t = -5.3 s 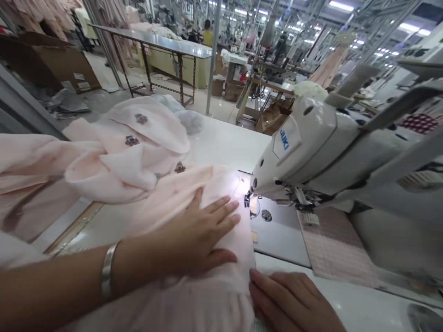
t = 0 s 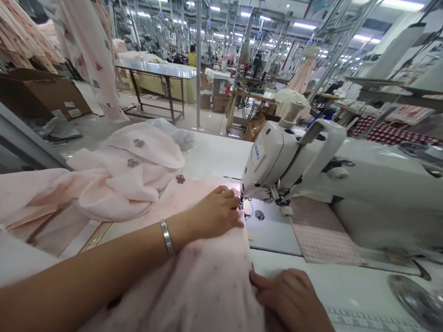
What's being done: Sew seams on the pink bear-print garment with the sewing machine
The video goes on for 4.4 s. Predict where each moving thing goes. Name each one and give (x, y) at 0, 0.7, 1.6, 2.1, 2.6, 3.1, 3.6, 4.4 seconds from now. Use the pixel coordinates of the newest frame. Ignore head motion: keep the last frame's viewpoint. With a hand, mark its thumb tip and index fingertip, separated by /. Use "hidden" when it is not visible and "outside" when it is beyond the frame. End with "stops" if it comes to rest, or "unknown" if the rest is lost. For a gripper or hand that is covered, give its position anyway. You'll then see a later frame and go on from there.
pink bear-print garment: (187, 240) (184, 230) (178, 207) (159, 272) hidden hidden (118, 284) (155, 254)
left hand: (246, 227)/(237, 221) (247, 320)/(248, 269) (238, 266)/(233, 225) (219, 206)/(214, 209) unknown
right hand: (269, 296)/(261, 304) (268, 299)/(251, 285) (252, 244)/(240, 238) unknown

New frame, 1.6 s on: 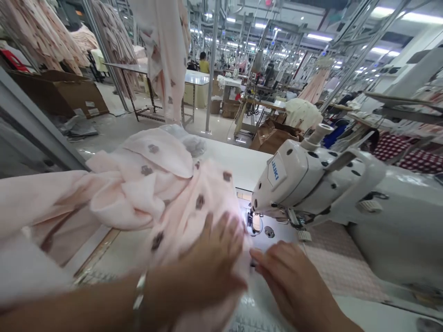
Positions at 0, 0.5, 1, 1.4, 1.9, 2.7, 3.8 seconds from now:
pink bear-print garment: (187, 217) (165, 285) hidden hidden (134, 309) (163, 265) (166, 242)
left hand: (247, 287)/(242, 240) (230, 219)/(223, 221) unknown

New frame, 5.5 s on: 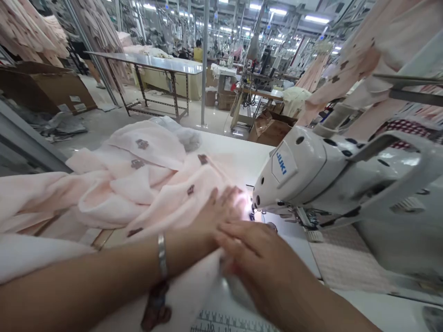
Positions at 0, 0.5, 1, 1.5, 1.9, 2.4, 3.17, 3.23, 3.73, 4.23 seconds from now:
pink bear-print garment: (166, 203) (157, 216) (156, 228) (159, 234) (161, 243) (169, 240) (160, 222) (158, 217) (170, 211) (177, 271)
left hand: (245, 219)/(254, 204) (188, 255)/(197, 220) (180, 264)/(196, 237) (198, 281)/(210, 232) (230, 261)/(240, 254) (253, 287)/(249, 284) (246, 254)/(252, 241) (246, 249)/(251, 236) (250, 234)/(250, 228) unknown
right hand: (234, 261)/(216, 240) (202, 203)/(191, 185) outside/(261, 329) (271, 327)/(265, 305) (274, 269)/(254, 263) (273, 252)/(276, 264) (268, 217)/(266, 221) (266, 214)/(264, 218) (268, 212)/(270, 220) (260, 235)/(269, 241)

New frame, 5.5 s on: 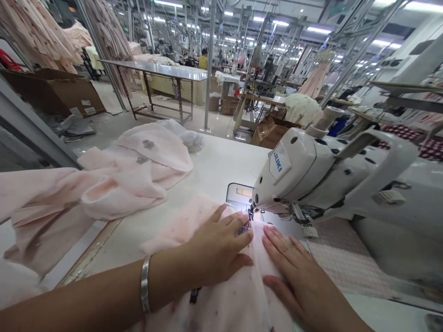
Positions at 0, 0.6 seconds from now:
pink bear-print garment: (201, 258) (210, 252)
left hand: (253, 260)/(253, 236) (256, 236)/(249, 210)
right hand: (267, 273)/(262, 238) (267, 243)/(263, 218)

